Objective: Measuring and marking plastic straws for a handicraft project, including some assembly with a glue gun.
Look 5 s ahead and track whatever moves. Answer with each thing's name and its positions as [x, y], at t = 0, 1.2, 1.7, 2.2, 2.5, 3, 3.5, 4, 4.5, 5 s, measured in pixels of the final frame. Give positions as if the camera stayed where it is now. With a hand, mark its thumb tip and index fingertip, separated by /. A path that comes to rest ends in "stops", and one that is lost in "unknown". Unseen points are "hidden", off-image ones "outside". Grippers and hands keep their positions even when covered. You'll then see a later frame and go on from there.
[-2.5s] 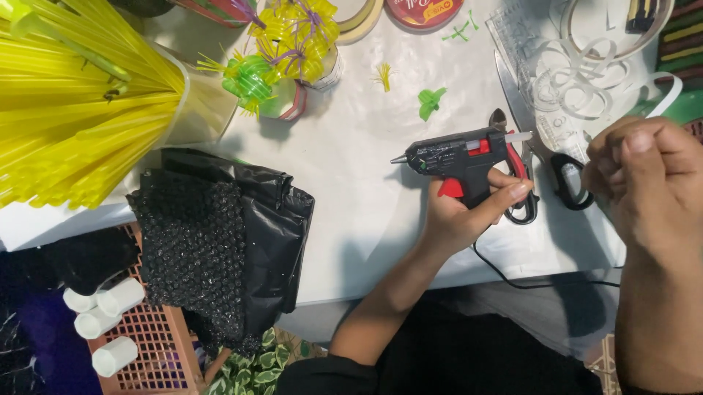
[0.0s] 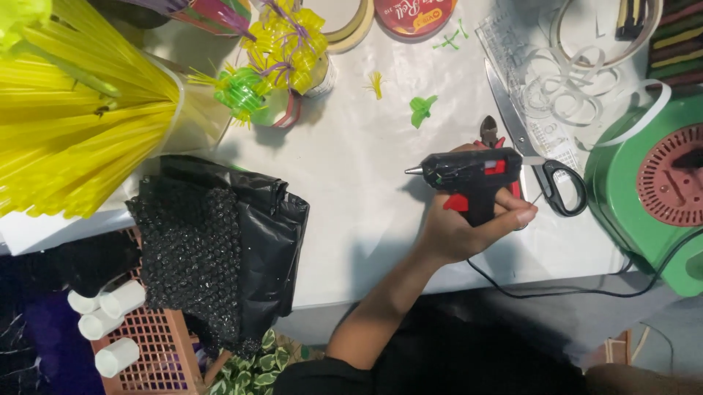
black hot glue gun: [475, 178] [490, 183] [607, 131] [654, 133] [595, 127] [588, 101] [586, 98] [598, 128] [608, 153] [583, 168]
small green straw flower piece: [422, 109] [422, 109] [422, 109] [422, 109] [422, 109] [421, 107] [431, 114] [467, 162] [485, 184] [495, 191]
left hand: [529, 209]/[525, 205] [528, 228]/[495, 166] [507, 231]/[478, 155] [437, 179]/[438, 162] [414, 148]/[405, 137] [419, 115]/[416, 104] [428, 118]/[430, 112] [450, 158]/[449, 172] [468, 194]/[467, 190] [458, 198]/[470, 191]
right hand: [657, 230]/[685, 232] [494, 207]/[516, 189] [593, 168]/[592, 160] [650, 162]/[658, 146] [591, 175]/[616, 143] [567, 156]/[589, 154] [557, 156]/[570, 127] [552, 175]/[545, 176] [534, 195]/[557, 166] [490, 196]/[514, 178]

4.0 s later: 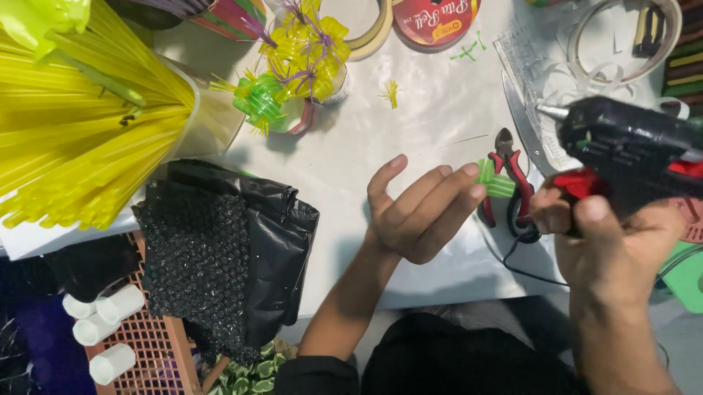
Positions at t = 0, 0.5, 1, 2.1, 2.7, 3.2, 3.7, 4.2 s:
black hot glue gun: [626, 148] [633, 174] [607, 187] [614, 183] [618, 174] [604, 187] [602, 181] [598, 173]
small green straw flower piece: [494, 180] [514, 203] [518, 208] [514, 216] [518, 208] [505, 209] [502, 208] [498, 198]
left hand: [475, 175]/[478, 190] [494, 212]/[496, 209] [482, 216]/[496, 210] [494, 215]/[496, 213] [488, 228]/[501, 204] [492, 226]/[498, 209] [487, 218]/[500, 199] [486, 209]/[493, 191]
right hand: [578, 194]/[567, 194] [555, 213]/[579, 184] [509, 212]/[535, 194] [514, 212]/[550, 191] [524, 200]/[552, 190] [509, 207]/[543, 184] [502, 208]/[540, 194] [516, 204]/[541, 186]

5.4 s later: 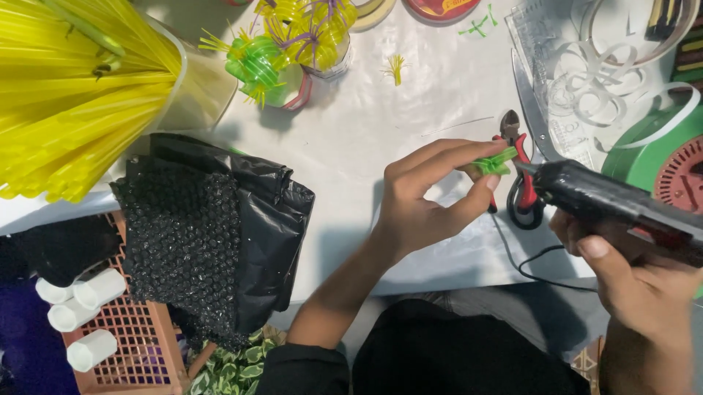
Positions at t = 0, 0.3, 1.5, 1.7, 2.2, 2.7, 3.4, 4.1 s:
black hot glue gun: [621, 208] [612, 215] [605, 197] stops
right hand: [584, 234]/[583, 219] [581, 237]/[563, 226] [575, 221]/[570, 239] [575, 223]/[570, 239] [573, 220]/[573, 243] [574, 220]/[571, 241] [573, 220]/[570, 236] [574, 219]/[569, 229]

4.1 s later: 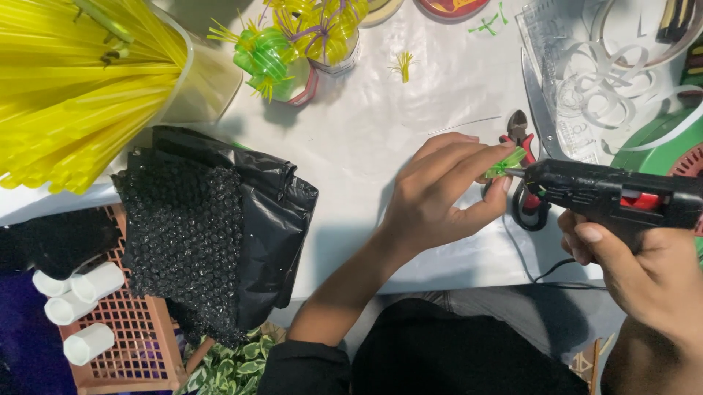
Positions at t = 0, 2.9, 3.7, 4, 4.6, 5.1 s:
small green straw flower piece: [505, 165] [410, 91] [388, 95] [402, 90] stops
small yellow fringed straw piece: [404, 67] [404, 67] [439, 65] [464, 106] [456, 115] [458, 112]
left hand: [500, 170]/[508, 151] [408, 99]/[400, 78] [386, 97]/[387, 86] [454, 119]/[455, 102] [448, 119]/[451, 112] [446, 120]/[449, 110]

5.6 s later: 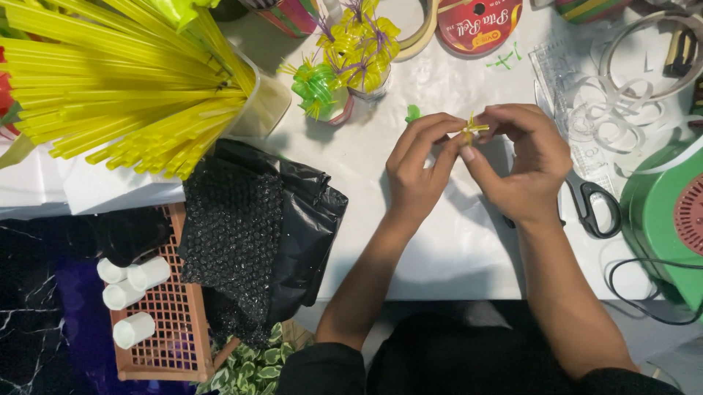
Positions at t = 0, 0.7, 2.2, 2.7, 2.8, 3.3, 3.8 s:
small yellow fringed straw piece: [471, 129] [433, 98] hidden [432, 97] stops
purple plastic straw: hidden hidden hidden hidden hidden [536, 201] [452, 222]
left hand: [458, 132]/[460, 122] [423, 125]/[404, 96] [430, 106]/[412, 85] [433, 112]/[414, 91] [434, 112]/[415, 89] [419, 142]/[440, 130] [471, 151]/[471, 148]
right hand: [470, 141]/[491, 112] [447, 101]/[445, 93] unknown

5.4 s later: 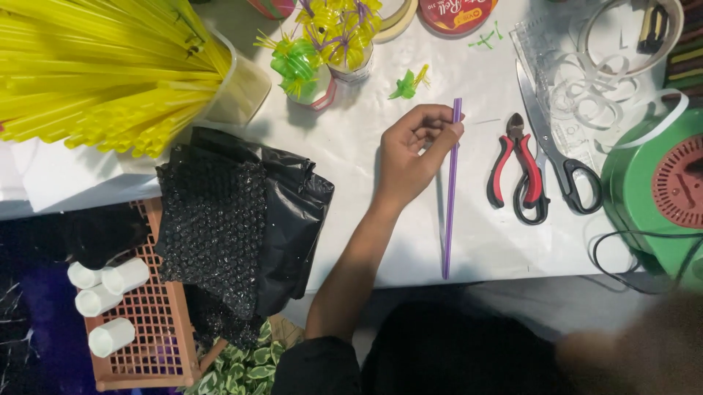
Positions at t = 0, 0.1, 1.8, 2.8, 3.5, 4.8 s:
purple plastic straw: [451, 188] [448, 181] [432, 182] [440, 217] [434, 191] [432, 177]
clear plastic ruler: [551, 94] [551, 94] hidden [422, 206] [408, 182] [417, 180]
left hand: [458, 125]/[454, 115] [453, 120]/[450, 116] [422, 104]/[419, 96] [424, 191]/[412, 156] [417, 186]/[409, 151] [432, 187]/[431, 160]
right hand: [601, 117]/[630, 105] [612, 61]/[641, 44] unknown

